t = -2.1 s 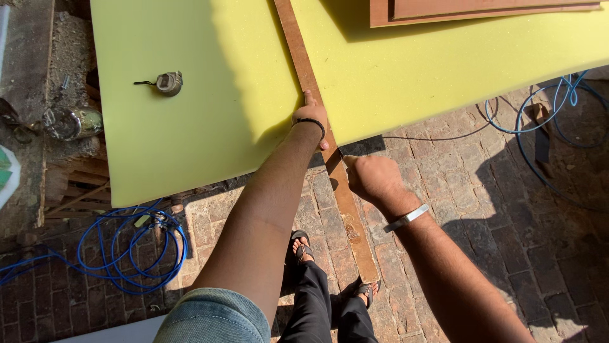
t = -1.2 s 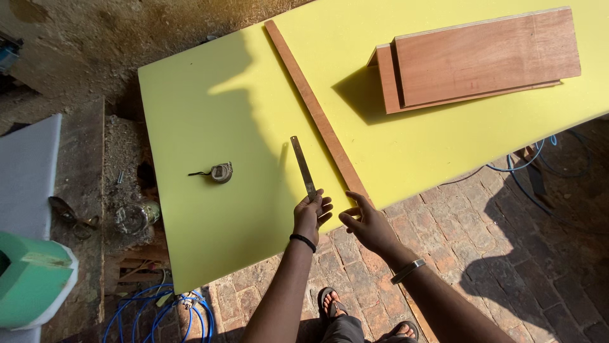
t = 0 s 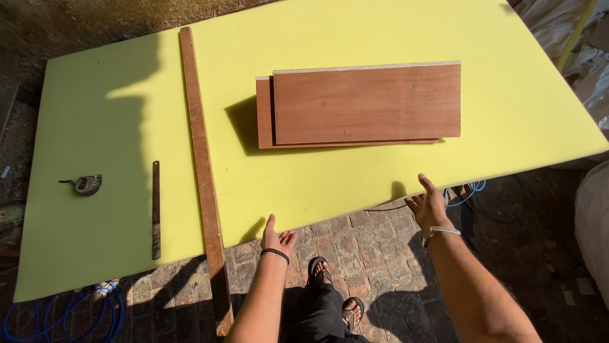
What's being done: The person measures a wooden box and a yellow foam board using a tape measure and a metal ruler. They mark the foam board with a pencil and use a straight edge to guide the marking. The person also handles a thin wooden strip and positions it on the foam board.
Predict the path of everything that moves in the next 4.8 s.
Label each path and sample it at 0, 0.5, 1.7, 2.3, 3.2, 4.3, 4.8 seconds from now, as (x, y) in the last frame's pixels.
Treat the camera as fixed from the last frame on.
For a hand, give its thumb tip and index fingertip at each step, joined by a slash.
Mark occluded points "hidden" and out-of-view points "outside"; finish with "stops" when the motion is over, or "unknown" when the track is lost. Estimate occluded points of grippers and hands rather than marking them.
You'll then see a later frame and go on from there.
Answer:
long wooden strip: (205, 176) (205, 176) (205, 176) (205, 176) (205, 176) (203, 163) (241, 126)
large yellow foam sheet: (390, 110) (381, 110) (407, 87) (382, 105) stops
blue pneumatic staple gun: hidden hidden hidden (464, 228) (459, 208) (416, 211) (416, 211)
left hand: (272, 213)/(281, 222) (277, 188)/(278, 186) (392, 120)/(387, 117) (400, 209)/(396, 210) (412, 207)/(410, 208) (243, 279)/(208, 282) (268, 285)/(257, 283)
right hand: (422, 174)/(425, 177) (466, 142)/(469, 140) (441, 165)/(440, 154) (514, 249)/(523, 252) (547, 219)/(552, 225) (320, 241)/(316, 235) (239, 237)/(262, 212)

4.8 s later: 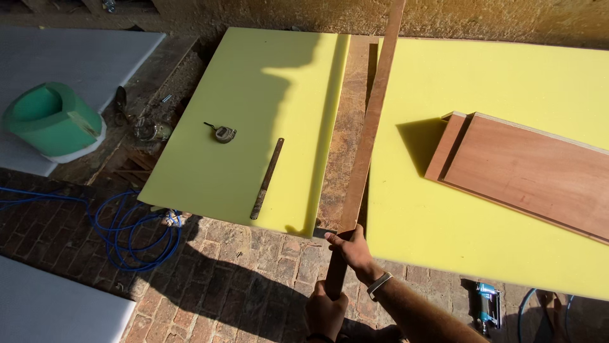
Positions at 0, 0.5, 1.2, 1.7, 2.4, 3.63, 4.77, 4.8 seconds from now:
long wooden strip: (369, 138) (420, 156) (436, 144) (436, 144) (436, 144) (436, 144) hidden hidden
tape measure: (224, 134) (224, 134) (224, 134) (226, 134) hidden (216, 182) (243, 214) (243, 212)
smaller yellow foam board: (255, 126) (255, 126) (266, 127) (262, 124) (342, 147) (313, 154) (252, 131) (252, 130)
left hand: (342, 294)/(330, 286) (368, 284)/(364, 281) (222, 217)/(224, 214) (235, 145)/(231, 127) (238, 153)/(234, 159) (231, 163)/(234, 170) (241, 195)/(247, 197) (241, 194)/(247, 195)
right hand: (331, 236)/(356, 223) (401, 236)/(420, 230) (306, 196)/(332, 193) (303, 181)/(323, 180) (391, 164)/(416, 150) (407, 174)/(410, 183) unknown

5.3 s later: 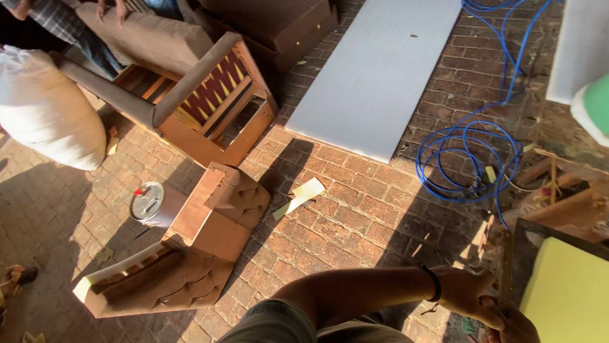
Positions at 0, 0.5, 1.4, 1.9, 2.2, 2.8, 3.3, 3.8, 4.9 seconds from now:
thin metal ruler blade: (505, 281) (511, 236) outside outside outside outside outside outside outside
tape measure: hidden hidden outside outside (580, 240) (591, 247) (597, 247) stops
left hand: (496, 328)/(488, 286) (482, 272)/(488, 259) outside outside (582, 247)/(578, 248) (596, 255)/(594, 256) (603, 259)/(603, 260) (600, 257)/(599, 260) (593, 250)/(595, 254)
right hand: (490, 293)/(484, 295) (459, 249)/(458, 252) outside outside outside outside outside outside outside

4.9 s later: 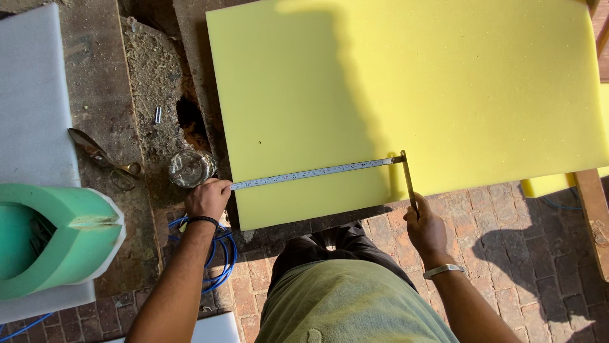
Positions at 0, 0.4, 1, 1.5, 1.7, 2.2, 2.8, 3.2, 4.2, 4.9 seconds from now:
thin metal ruler blade: (411, 191) (408, 186) (426, 216) (422, 176) (412, 136) (394, 99) (389, 103) (392, 87) (397, 103) (464, 222)
tape measure: (222, 189) (221, 188) (218, 196) (199, 142) (199, 81) (205, 77) (208, 78) (205, 76) (202, 78) (317, 144)
left hand: (228, 189)/(228, 185) (227, 189)/(228, 185) (226, 196)/(228, 195) (206, 143)/(209, 141) (204, 80)/(206, 78) (211, 76)/(212, 76) (213, 78)/(214, 77) (212, 77)/(212, 77) (209, 80)/(209, 81) (324, 145)/(324, 145)
right hand: (411, 209)/(413, 194) (412, 208)/(411, 194) (423, 229)/(426, 216) (416, 175)/(421, 164) (405, 129)/(409, 119) (388, 97)/(391, 88) (382, 100)/(386, 89) (388, 90)/(390, 79) (395, 110)/(398, 101) (460, 217)/(460, 211)

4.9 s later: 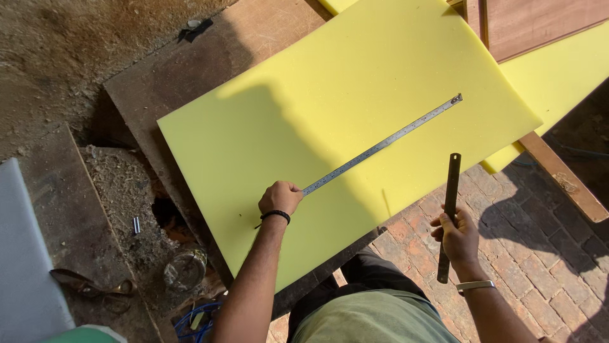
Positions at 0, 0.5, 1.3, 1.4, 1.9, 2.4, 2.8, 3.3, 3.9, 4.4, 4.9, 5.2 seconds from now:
long wooden strip: (552, 167) (552, 167) (552, 167) (552, 167) (533, 146) (540, 66) (504, 73) (460, 81) (345, 126) (343, 130) (331, 139) (298, 140)
thin metal ruler blade: (449, 217) (480, 186) (479, 155) (512, 147) (555, 140) (551, 153) (549, 164) (545, 177) (451, 235) (450, 234) (447, 233) (416, 237)
tape measure: (292, 196) (357, 185) (363, 190) (362, 189) (364, 187) (361, 186) (361, 187) (350, 189) (241, 218) (262, 239) stops
smaller yellow foam board: (338, 138) (338, 138) (338, 138) (338, 138) (338, 138) (338, 138) (338, 138) (338, 138) (338, 138) (354, 127) (354, 135) (354, 135)
left hand: (299, 195)/(299, 195) (359, 182)/(358, 181) (361, 181)/(360, 185) (361, 181)/(360, 187) (363, 183)/(366, 183) (361, 182)/(363, 182) (361, 182)/(361, 183) (355, 185)/(353, 184) (232, 198)/(233, 203) (233, 207)/(206, 218) (258, 243)/(232, 230) (339, 162)/(313, 144)
right hand: (443, 215)/(442, 208) (476, 185)/(469, 178) (475, 158)/(474, 150) (495, 152)/(500, 145) (537, 136)/(537, 142) (600, 126)/(601, 133) (598, 144)/(598, 151) (524, 190)/(519, 197) (437, 244)/(435, 251) (435, 242)/(433, 248) (433, 244)/(434, 250) (405, 248)/(407, 252)

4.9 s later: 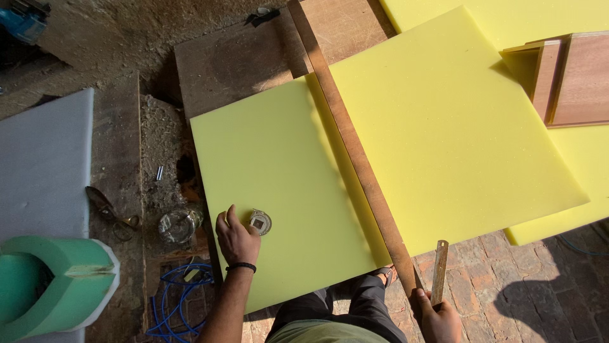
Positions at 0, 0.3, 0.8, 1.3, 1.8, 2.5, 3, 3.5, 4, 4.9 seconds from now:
long wooden strip: (354, 152) (320, 143) (336, 143) (338, 147) (339, 146) (346, 158) (346, 162) (341, 148) (338, 143) (331, 127)
thin metal ruler blade: (438, 286) (405, 278) (400, 260) (401, 261) (401, 262) (401, 266) (415, 269) (357, 164) (359, 158) (321, 83)
left hand: (249, 225)/(229, 205) (350, 177)/(331, 152) (356, 173)/(337, 146) (358, 174)/(338, 147) (359, 175)/(338, 147) (360, 174)/(342, 145) (371, 175)/(356, 144) (353, 188)/(334, 133) stops
right hand: (419, 291)/(419, 298) (389, 284)/(391, 288) (388, 269)/(389, 273) (387, 268)/(390, 277) (387, 267)/(389, 274) (387, 267)/(388, 274) (399, 264)/(403, 278) (373, 200)/(369, 197) (371, 198)/(374, 191) (329, 106)/(329, 92)

